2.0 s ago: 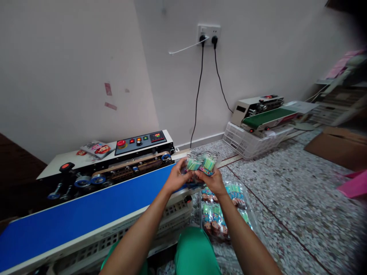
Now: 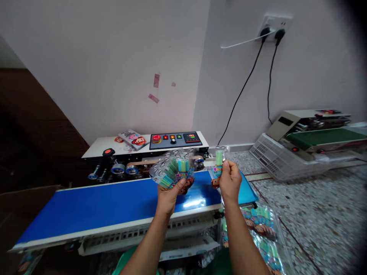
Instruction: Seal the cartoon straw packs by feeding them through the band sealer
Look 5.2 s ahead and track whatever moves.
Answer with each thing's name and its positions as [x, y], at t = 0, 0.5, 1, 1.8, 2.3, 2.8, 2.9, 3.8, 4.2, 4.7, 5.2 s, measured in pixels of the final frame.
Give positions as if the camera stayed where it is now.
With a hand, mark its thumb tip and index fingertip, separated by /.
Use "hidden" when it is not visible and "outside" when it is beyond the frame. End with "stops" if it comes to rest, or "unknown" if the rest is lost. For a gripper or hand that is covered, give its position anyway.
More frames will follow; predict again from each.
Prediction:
bunch of cartoon straw packs: [174, 173] [173, 172] [183, 173] [177, 172] [180, 172] [175, 172] [174, 172] [178, 176] [178, 175] [180, 174] [176, 175]
cartoon straw pack: [218, 168] [209, 174] [179, 180] [98, 195] hidden hidden hidden hidden hidden hidden hidden
cartoon straw pack: hidden hidden hidden [214, 179] [185, 183] [141, 189] [141, 189] hidden hidden hidden hidden
cartoon straw pack: hidden hidden hidden hidden hidden [222, 172] [219, 178] [161, 187] [161, 187] [161, 187] hidden
cartoon straw pack: hidden hidden hidden hidden hidden hidden hidden [212, 164] [213, 174] [183, 180] [141, 189]
left hand: [185, 180]/[181, 173] [185, 180]/[182, 174] [191, 182]/[189, 179] [190, 180]/[185, 176] [190, 181]/[187, 177] [188, 180]/[186, 176] [187, 179]/[184, 175] [191, 183]/[188, 177] [192, 182]/[187, 179] [189, 182]/[185, 175] [186, 179]/[183, 175]
right hand: [226, 164]/[221, 163] [215, 169]/[214, 171] [201, 166]/[199, 165] [218, 167]/[216, 169] [201, 164]/[197, 158] [227, 158]/[224, 158] [223, 163]/[221, 164] [227, 158]/[221, 156] [219, 166]/[220, 167] [197, 165]/[192, 162] [225, 158]/[220, 160]

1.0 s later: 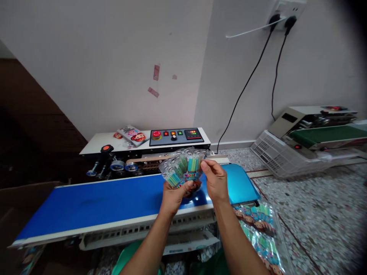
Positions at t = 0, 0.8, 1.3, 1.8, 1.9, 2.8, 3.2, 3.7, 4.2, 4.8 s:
bunch of cartoon straw packs: [183, 170] [177, 169] [181, 170] [176, 169] [175, 169] [178, 174] stops
cartoon straw pack: [180, 178] [94, 194] hidden hidden hidden hidden hidden hidden hidden hidden
cartoon straw pack: hidden [215, 177] [186, 181] [141, 187] [141, 187] hidden hidden hidden hidden hidden
cartoon straw pack: hidden hidden hidden [224, 170] [220, 176] [161, 184] [161, 184] [161, 184] hidden hidden
cartoon straw pack: hidden hidden hidden hidden hidden [215, 162] [214, 172] [184, 178] [140, 187] [140, 187]
cartoon straw pack: hidden hidden hidden hidden hidden hidden hidden hidden [219, 171] [201, 178]
left hand: [193, 180]/[190, 177] [191, 178]/[186, 174] [191, 179]/[188, 175] [189, 178]/[187, 174] [188, 177]/[185, 172] [192, 181]/[189, 175] [193, 180]/[188, 176] [190, 180]/[186, 173] stops
right hand: [203, 164]/[201, 162] [219, 164]/[217, 166] [203, 162]/[199, 156] [230, 156]/[227, 155] [225, 160]/[223, 161] [230, 155]/[224, 154] [221, 163]/[221, 164] [199, 163]/[193, 159] [228, 156]/[222, 157] [208, 158]/[209, 153]

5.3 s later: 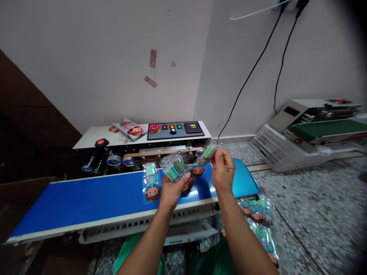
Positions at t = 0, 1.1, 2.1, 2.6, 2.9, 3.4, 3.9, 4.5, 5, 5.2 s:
cartoon straw pack: [205, 159] hidden [49, 195] hidden hidden hidden hidden hidden hidden hidden
cartoon straw pack: hidden [208, 160] [147, 176] [115, 185] [115, 185] hidden hidden hidden hidden hidden
cartoon straw pack: hidden hidden [214, 162] [204, 168] [184, 172] [134, 183] [134, 183] hidden hidden hidden
cartoon straw pack: hidden hidden hidden hidden hidden [198, 164] [213, 169] [163, 177] stops
cartoon straw pack: hidden hidden hidden hidden hidden hidden [185, 171] [192, 164] [215, 169] [160, 200]
right hand: [221, 152]/[215, 152] [222, 152]/[216, 151] [221, 154]/[214, 153] [208, 157]/[211, 153] [190, 169]/[185, 167] [207, 158]/[206, 160] [215, 159]/[215, 161] [203, 160]/[199, 159] [219, 161]/[217, 161] [214, 158]/[212, 156]

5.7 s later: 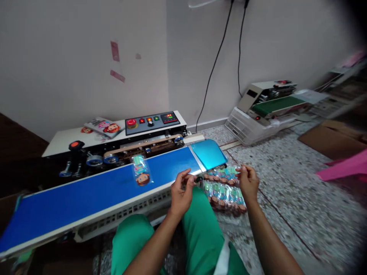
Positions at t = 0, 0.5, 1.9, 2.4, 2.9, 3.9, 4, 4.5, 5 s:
bunch of cartoon straw packs: hidden [227, 198] [221, 196] [221, 196] [230, 196] [233, 147] [224, 152] [225, 148] [211, 154]
left hand: [193, 179]/[191, 171] [217, 208]/[218, 198] [213, 202]/[216, 195] [212, 202]/[215, 196] [214, 203]/[218, 196] [227, 152]/[222, 140] [220, 154]/[215, 143] [219, 154]/[217, 142] [214, 174]/[210, 162]
right hand: [244, 168]/[241, 166] [233, 197]/[235, 198] [214, 190]/[217, 192] [215, 193]/[219, 196] [225, 193]/[227, 193] [225, 156]/[222, 150] [219, 157]/[216, 151] [220, 157]/[215, 151] [208, 167]/[203, 156]

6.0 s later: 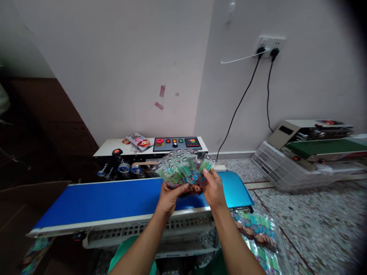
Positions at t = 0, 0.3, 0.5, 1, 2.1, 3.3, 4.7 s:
bunch of cartoon straw packs: [181, 171] [171, 172] [169, 173] [169, 174] [171, 174] [169, 172] [176, 176]
cartoon straw pack: [205, 170] [217, 173] [221, 184] [206, 180] [118, 188] hidden hidden
cartoon straw pack: hidden hidden hidden hidden [214, 180] [135, 184] hidden
cartoon straw pack: hidden hidden hidden hidden hidden [216, 177] [124, 188]
left hand: [191, 185]/[187, 176] [184, 184]/[183, 181] [182, 187]/[183, 184] [181, 189]/[181, 187] [182, 187]/[180, 182] [182, 187]/[181, 181] [188, 190]/[186, 183]
right hand: [205, 170]/[199, 162] [222, 168]/[220, 162] [220, 173]/[221, 174] [207, 170]/[208, 170] [218, 171]/[215, 173] [222, 169]/[221, 171] [213, 165]/[211, 167]

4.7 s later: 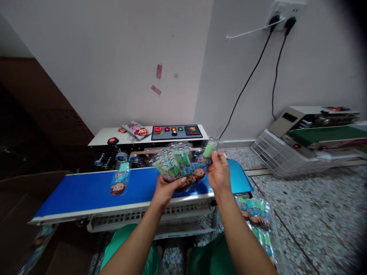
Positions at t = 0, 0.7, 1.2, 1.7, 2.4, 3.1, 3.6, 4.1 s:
cartoon straw pack: [205, 158] [199, 169] [155, 177] [155, 177] hidden hidden hidden hidden
cartoon straw pack: hidden hidden [214, 157] [205, 167] [153, 176] [153, 176] hidden hidden
cartoon straw pack: hidden hidden hidden hidden [199, 156] [202, 168] [158, 177] [158, 177]
right hand: [215, 153]/[213, 155] [204, 154]/[204, 155] [223, 152]/[220, 152] [210, 158]/[210, 159] [211, 153]/[201, 151] [207, 154]/[205, 154] [191, 162]/[190, 164] unknown

